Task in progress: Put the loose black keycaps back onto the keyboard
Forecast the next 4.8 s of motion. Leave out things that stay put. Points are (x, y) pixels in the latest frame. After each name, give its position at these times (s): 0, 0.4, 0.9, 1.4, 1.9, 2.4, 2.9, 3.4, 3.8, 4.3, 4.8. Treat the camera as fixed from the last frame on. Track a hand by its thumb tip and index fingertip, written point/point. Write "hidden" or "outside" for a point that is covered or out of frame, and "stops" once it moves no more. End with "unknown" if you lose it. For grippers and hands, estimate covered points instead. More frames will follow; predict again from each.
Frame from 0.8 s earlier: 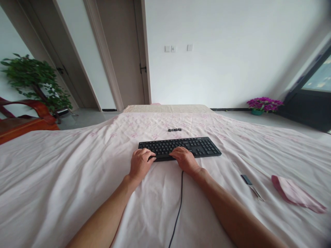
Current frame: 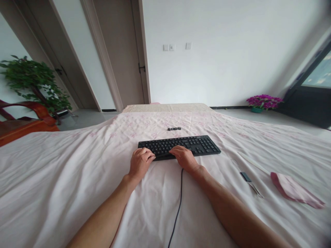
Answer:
long black spacebar keycap: (162, 156) (162, 156) (162, 156) (162, 156) (162, 156) (162, 156) (162, 156) (162, 153) (162, 151) (164, 149) (167, 150)
left hand: (155, 157)/(156, 157) (154, 157)/(154, 155) (154, 157)/(155, 156) (154, 158)/(154, 156) (154, 158)/(153, 155) (153, 158)/(154, 155) (153, 158)/(154, 156) (152, 153)/(152, 153) (151, 150)/(152, 149) (154, 153)/(153, 150) (160, 158)/(159, 151)
right hand: (173, 153)/(169, 154) (173, 152)/(168, 152) (173, 152)/(169, 153) (174, 154)/(169, 156) (174, 155)/(169, 155) (174, 155)/(169, 156) (175, 153)/(172, 154) (174, 151)/(172, 149) (173, 151)/(172, 149) (175, 149)/(175, 143) (176, 146)/(175, 143)

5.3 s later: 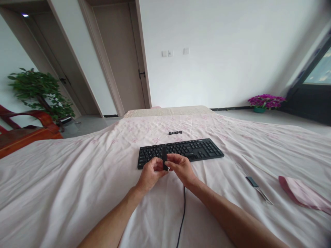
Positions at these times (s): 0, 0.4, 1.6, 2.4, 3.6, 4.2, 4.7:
long black spacebar keycap: (165, 159) (163, 160) (167, 167) (164, 158) (164, 161) stops
left hand: (168, 172)/(164, 166) (167, 171)/(163, 166) (159, 161)/(159, 157) (156, 160)/(155, 156) (155, 164)/(158, 161) stops
right hand: (166, 163)/(165, 157) (165, 165)/(164, 157) (168, 165)/(163, 162) (175, 157)/(172, 155) (176, 160)/(173, 160) stops

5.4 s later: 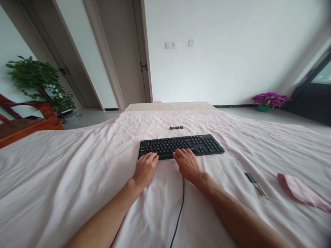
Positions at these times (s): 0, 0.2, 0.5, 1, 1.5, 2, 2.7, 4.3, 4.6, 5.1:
small black keycap: (171, 128) (171, 128) (171, 128) (171, 128) (171, 128) (171, 128) (156, 132) (153, 150) (154, 148) (172, 144)
left hand: (155, 160)/(160, 157) (156, 162)/(160, 158) (145, 155)/(153, 148) (158, 162)/(161, 156) (150, 154)/(154, 149) (138, 148)/(138, 142) (143, 146)/(142, 139) (154, 151)/(155, 145) (153, 150)/(153, 144) (146, 147)/(147, 140)
right hand: (179, 159)/(174, 157) (179, 159)/(175, 158) (184, 152)/(177, 148) (179, 159)/(172, 156) (183, 153)/(175, 150) (175, 129)/(173, 128) (157, 133)/(156, 131) unknown

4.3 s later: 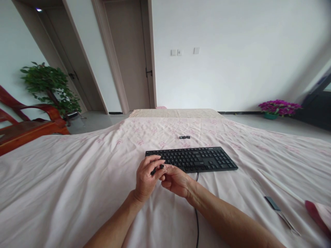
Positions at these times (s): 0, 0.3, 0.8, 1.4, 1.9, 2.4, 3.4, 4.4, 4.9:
small black keycap: (161, 167) (162, 164) (181, 159) (187, 168) (186, 169) (187, 169) (187, 169) hidden hidden
small black keycap: (180, 137) (180, 137) (180, 137) (180, 137) (180, 137) (180, 137) (180, 137) (165, 166) (165, 166)
left hand: (163, 168)/(163, 161) (161, 167)/(161, 160) (153, 162)/(154, 154) (151, 162)/(152, 156) (152, 163)/(152, 157) (152, 163)/(153, 157) (150, 161)/(151, 155) (166, 168)/(166, 161) (167, 169)/(168, 162)

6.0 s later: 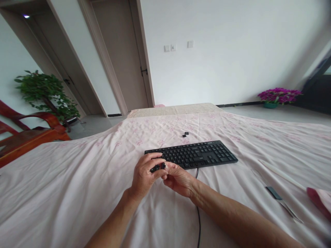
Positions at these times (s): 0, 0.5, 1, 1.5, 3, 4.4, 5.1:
small black keycap: (163, 166) (163, 167) (162, 166) (163, 170) (167, 178) (162, 164) (164, 165)
left hand: (165, 170)/(165, 161) (166, 170)/(166, 162) (164, 169)/(165, 162) (164, 171)/(163, 165) (150, 159)/(153, 159) (159, 164)/(158, 160) (162, 168)/(163, 162)
right hand: (165, 167)/(165, 170) (165, 168)/(166, 171) (164, 168)/(165, 169) (166, 171)/(165, 171) (170, 176)/(162, 175) (166, 166)/(164, 165) (169, 162)/(167, 168)

